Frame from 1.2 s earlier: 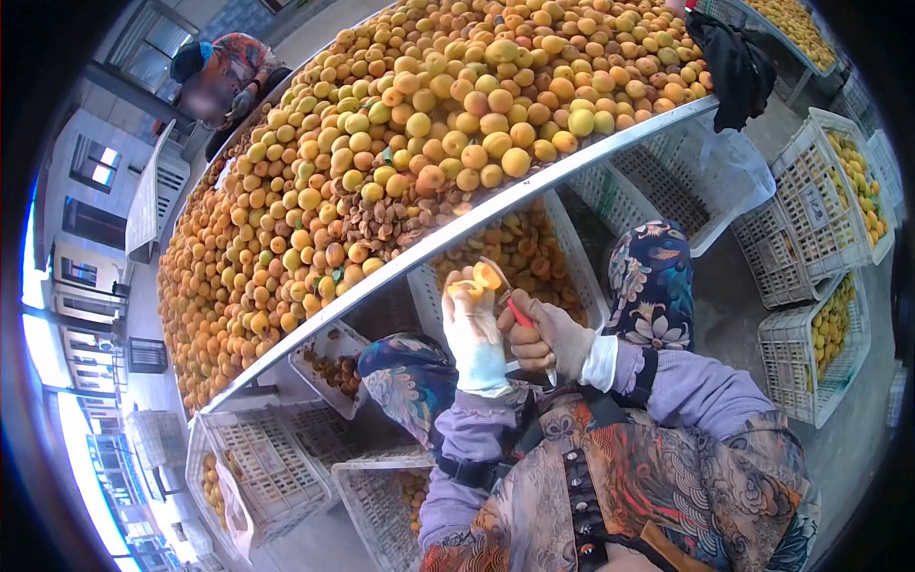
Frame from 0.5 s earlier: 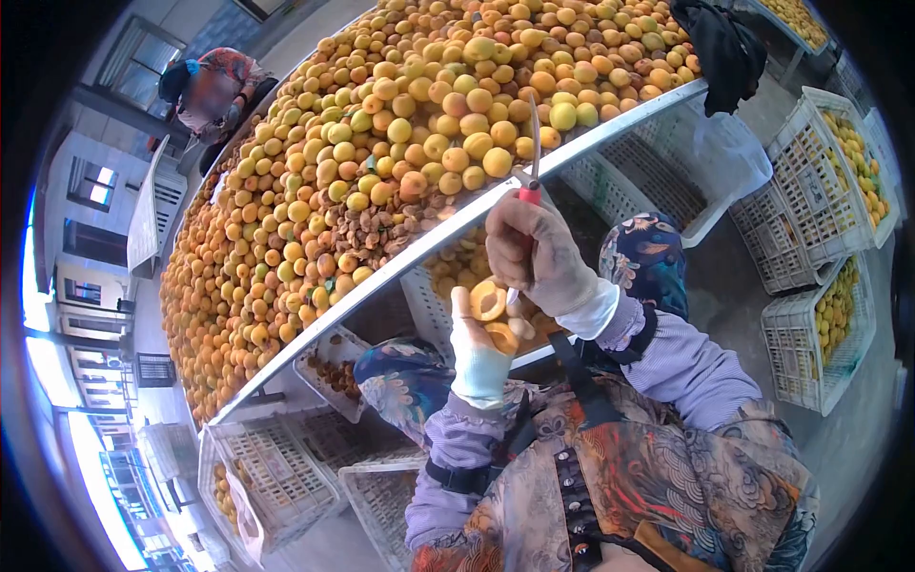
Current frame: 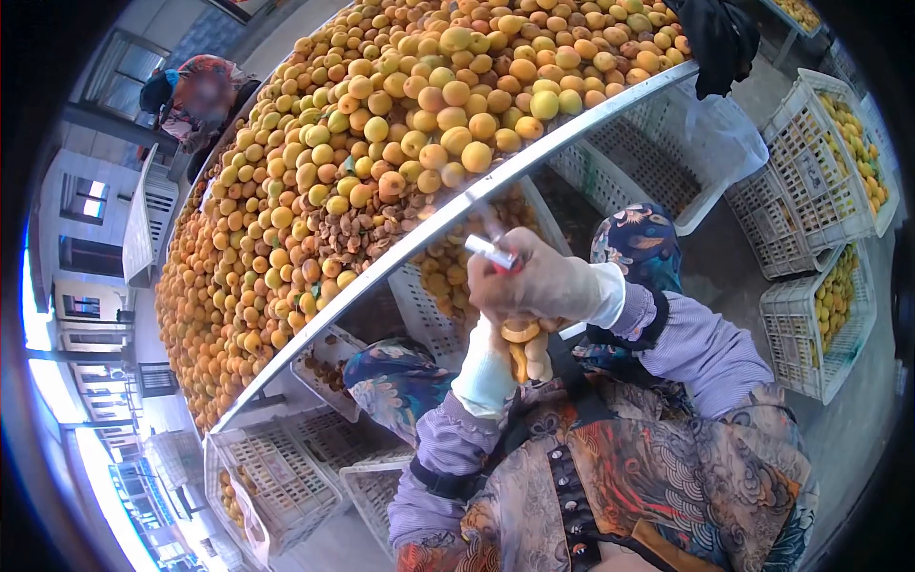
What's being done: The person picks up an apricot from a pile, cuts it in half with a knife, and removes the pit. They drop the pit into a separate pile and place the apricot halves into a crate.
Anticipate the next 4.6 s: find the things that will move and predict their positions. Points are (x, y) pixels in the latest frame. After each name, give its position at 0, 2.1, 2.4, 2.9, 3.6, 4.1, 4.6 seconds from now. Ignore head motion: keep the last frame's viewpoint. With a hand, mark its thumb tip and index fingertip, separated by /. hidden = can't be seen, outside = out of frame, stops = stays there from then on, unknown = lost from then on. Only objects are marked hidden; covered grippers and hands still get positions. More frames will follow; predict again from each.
curved knife with red handle: (499, 252) (567, 171) (559, 180) (528, 185) (585, 156) (556, 172) (502, 282)
split orange apricot: (520, 335) (382, 264) (340, 256) (452, 272) hidden hidden hidden
yellow apricot: hidden hidden hidden hidden (461, 30) (451, 85) (461, 254)
left hand: (489, 300)/(538, 315) (364, 220)/(376, 230) (318, 211)/(327, 217) (451, 268)/(430, 241) (468, 41)/(445, 12) (433, 79)/(437, 67) (425, 252)/(456, 233)
right hand: (470, 287)/(489, 304) (545, 167)/(536, 200) (537, 178)/(536, 208) (521, 199)/(512, 201) (596, 158)/(568, 167) (570, 169)/(543, 191) (510, 281)/(501, 300)

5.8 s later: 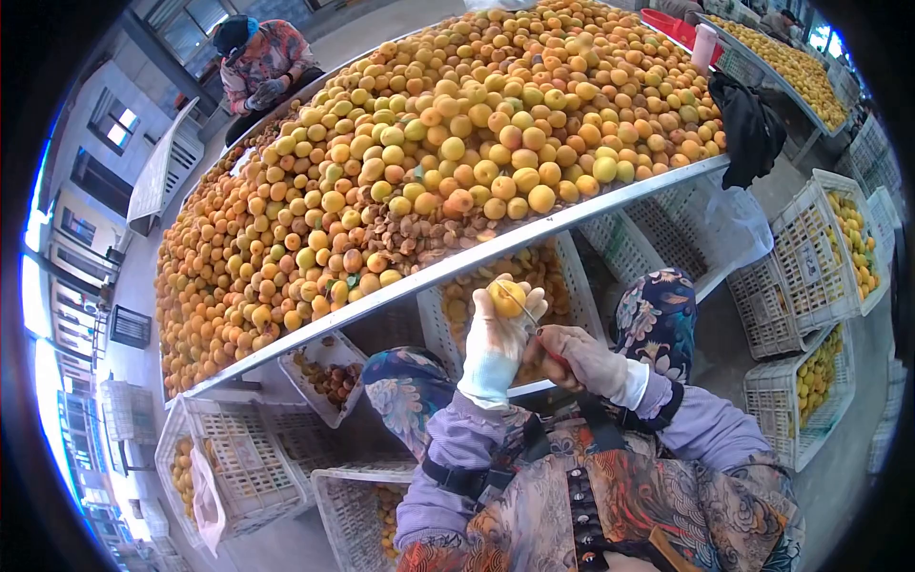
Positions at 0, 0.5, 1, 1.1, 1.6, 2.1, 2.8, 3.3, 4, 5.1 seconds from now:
curved knife with red handle: (540, 337) (540, 336) (537, 332) (528, 327) (536, 329) (535, 326) (531, 333) (526, 339) (557, 351) (546, 258)
yellow apricot: (506, 297) (513, 296) (517, 301) (513, 299) (520, 296) (525, 299) (527, 300) (523, 311) (487, 301) (527, 289)
left hand: (473, 296)/(508, 281) (505, 299)/(508, 280) (506, 298)/(523, 289) (496, 293)/(518, 289) (500, 293)/(517, 285) (502, 293)/(527, 292) (501, 288)/(533, 302) (497, 296)/(530, 305) (471, 305)/(491, 294) (532, 285)/(525, 283)
right hand: (547, 329)/(535, 360) (543, 331)/(532, 360) (540, 319)/(534, 352) (534, 324)/(529, 355) (539, 323)/(532, 358) (540, 328)/(534, 355) (536, 324)/(529, 355) (535, 333)/(527, 357) (554, 334)/(547, 357) (533, 260)/(525, 270)

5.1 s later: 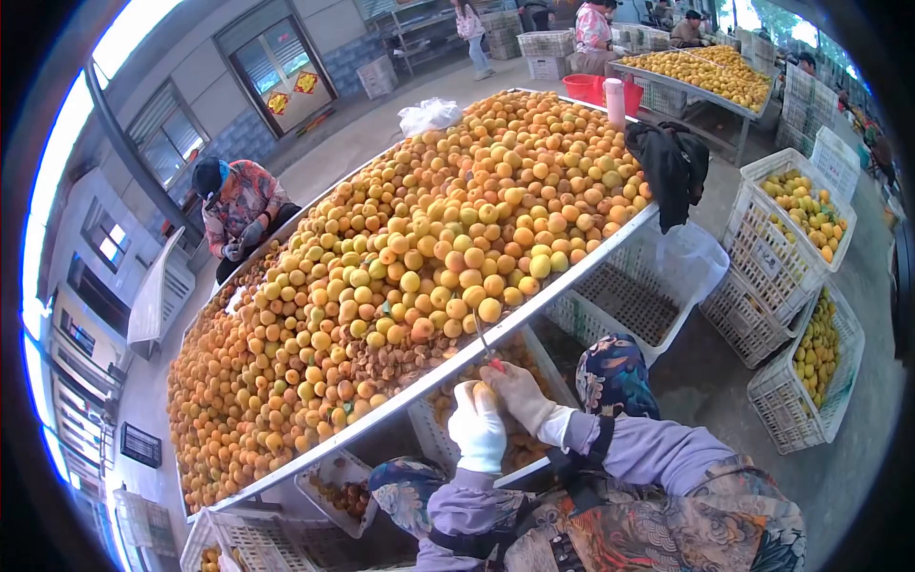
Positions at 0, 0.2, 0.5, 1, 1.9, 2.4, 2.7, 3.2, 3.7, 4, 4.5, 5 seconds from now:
curved knife with red handle: (495, 362) (502, 366) (491, 366) (486, 380) (510, 364) (535, 352) (537, 348) (528, 347) (526, 313) (549, 281) (551, 283) (538, 312)
yellow apricot: (482, 390) (486, 391) (482, 393) (453, 421) (507, 448) (518, 437) (517, 426) (510, 425) (497, 393) (434, 353) (464, 388) hidden
left hand: (481, 387)/(478, 386) (495, 389)/(485, 385) (462, 383)/(491, 374) (423, 421)/(461, 407) (473, 417)/(517, 425) (491, 409)/(524, 419) (498, 407)/(520, 412) (525, 421)/(516, 411) (508, 387)/(504, 379) (423, 340)/(432, 341) (473, 387)/(464, 379) (402, 271)/(380, 257)
right hand: (483, 366)/(480, 375) (485, 370)/(484, 375) (478, 377)/(490, 379) (477, 390)/(489, 386) (493, 382)/(510, 410) (521, 347)/(533, 379) (524, 343)/(536, 371) (514, 344)/(528, 370) (513, 309)/(525, 340) (535, 276)/(540, 301) (540, 281)/(543, 309) (522, 322)/(522, 330)

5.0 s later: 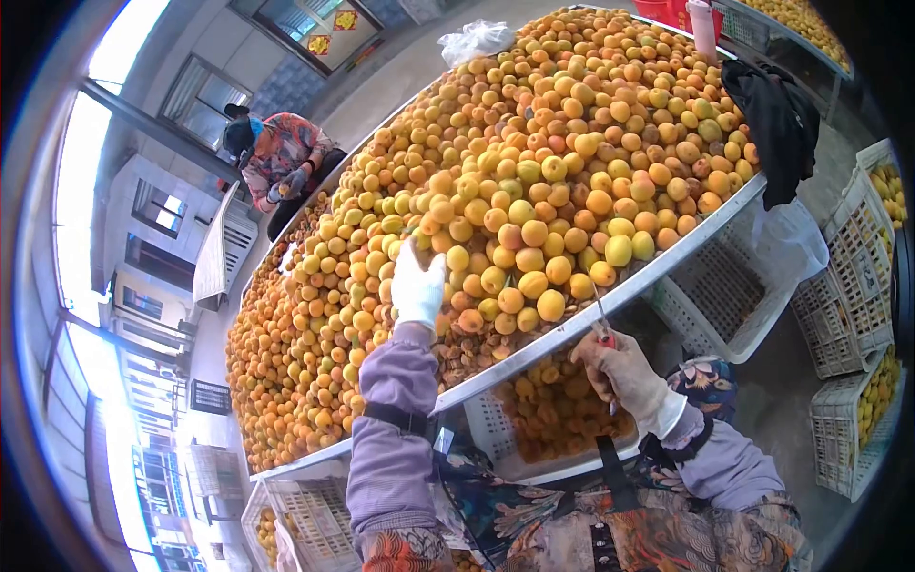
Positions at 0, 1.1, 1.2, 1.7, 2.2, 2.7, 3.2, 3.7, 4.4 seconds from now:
curved knife with red handle: (606, 337) (557, 376) (543, 401) (536, 452) (534, 453) (549, 463) (548, 463) (549, 466) (549, 459)
orange apricot: (422, 253) (459, 353) (473, 383) (495, 438) (499, 434) (510, 448) (523, 441) (530, 446) (535, 444)
left hand: (441, 256)/(414, 238) (449, 370)/(452, 334) (456, 396)/(466, 360) (463, 441)/(498, 415) (467, 437)/(504, 415) (480, 456)/(518, 424) (502, 448)/(531, 420) (520, 446)/(537, 427) (509, 446)/(547, 433)
right hand: (584, 350)/(583, 358) (546, 385)/(539, 393) (535, 412)/(528, 424) (526, 463)/(534, 474) (526, 465)/(534, 478) (541, 470)/(543, 489) (538, 468)/(542, 493) (544, 464)/(552, 491) (539, 471)/(548, 493)

